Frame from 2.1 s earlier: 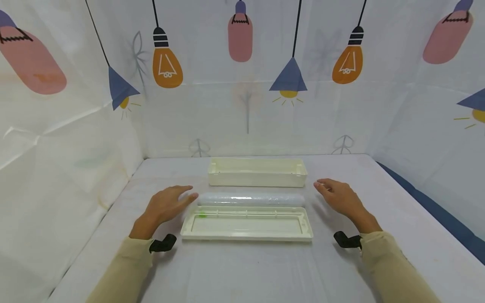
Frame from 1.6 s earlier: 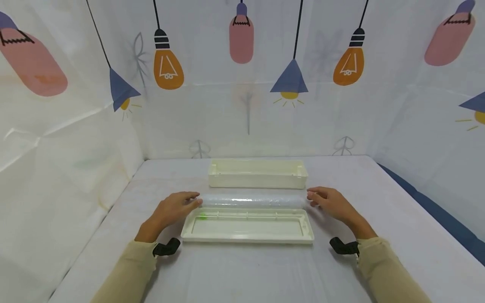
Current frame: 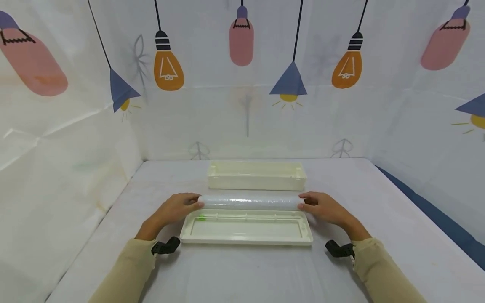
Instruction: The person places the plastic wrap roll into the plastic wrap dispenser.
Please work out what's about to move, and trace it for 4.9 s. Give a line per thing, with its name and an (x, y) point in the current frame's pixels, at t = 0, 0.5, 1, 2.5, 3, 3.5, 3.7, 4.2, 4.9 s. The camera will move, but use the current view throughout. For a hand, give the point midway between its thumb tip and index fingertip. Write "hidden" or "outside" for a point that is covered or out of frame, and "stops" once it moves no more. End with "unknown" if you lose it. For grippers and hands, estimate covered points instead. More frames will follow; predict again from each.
plastic wrap roll: (250, 202) (250, 202) (251, 202) (250, 193) (254, 185) (255, 179) (255, 175) (256, 167) (255, 163)
left hand: (201, 202) (201, 203) (201, 202) (199, 192) (202, 183) (205, 175) (206, 171) (208, 164) (209, 159)
right hand: (300, 204) (299, 203) (298, 203) (302, 192) (305, 185) (305, 180) (304, 177) (304, 168) (302, 164)

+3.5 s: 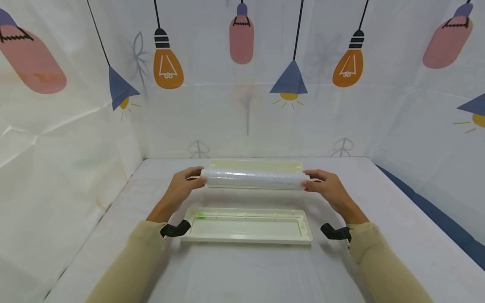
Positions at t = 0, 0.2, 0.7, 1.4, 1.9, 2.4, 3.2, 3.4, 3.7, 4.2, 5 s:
plastic wrap roll: (255, 178) (255, 174) (255, 166) (255, 162) (256, 162) (256, 163) (257, 166) stops
left hand: (205, 174) (205, 170) (207, 163) (209, 158) (210, 157) (211, 160) (210, 165) (210, 166) (210, 164) (210, 168) (208, 168)
right hand: (305, 179) (304, 176) (304, 167) (302, 163) stops

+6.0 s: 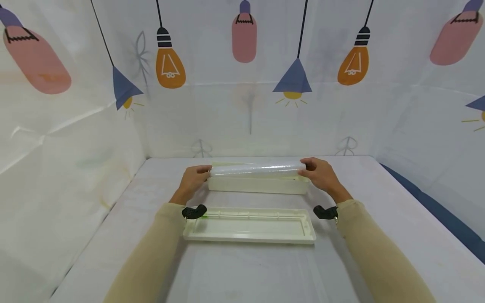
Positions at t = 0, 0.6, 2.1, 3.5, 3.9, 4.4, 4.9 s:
left hand: (209, 171) (209, 172) (206, 175) (196, 204) (197, 208) (197, 204) (197, 199)
right hand: (302, 167) (303, 169) (309, 171) (307, 210) (305, 216) (303, 214) (303, 208)

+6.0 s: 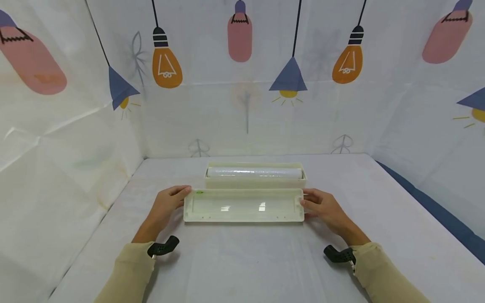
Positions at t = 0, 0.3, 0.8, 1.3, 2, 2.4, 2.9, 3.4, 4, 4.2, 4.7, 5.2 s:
cream dispenser lid with green label: (244, 205) (245, 203) (248, 196) (253, 186) (257, 176) (258, 171) (260, 166) (261, 165) (260, 165) (258, 166) stops
left hand: (189, 189) (189, 191) (192, 186) (196, 176) (201, 167) (201, 164) (204, 162) (206, 163) (208, 167) (208, 169) (207, 171) (206, 173)
right hand: (301, 199) (303, 195) (307, 190) (310, 181) (317, 171) (317, 168) (320, 161) (318, 164) (314, 167) (311, 169) (306, 173) (306, 175)

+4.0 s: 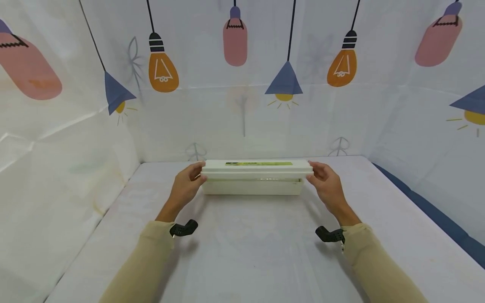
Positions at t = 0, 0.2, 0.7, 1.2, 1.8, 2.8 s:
right hand: (310, 170) (307, 171) (303, 176) stops

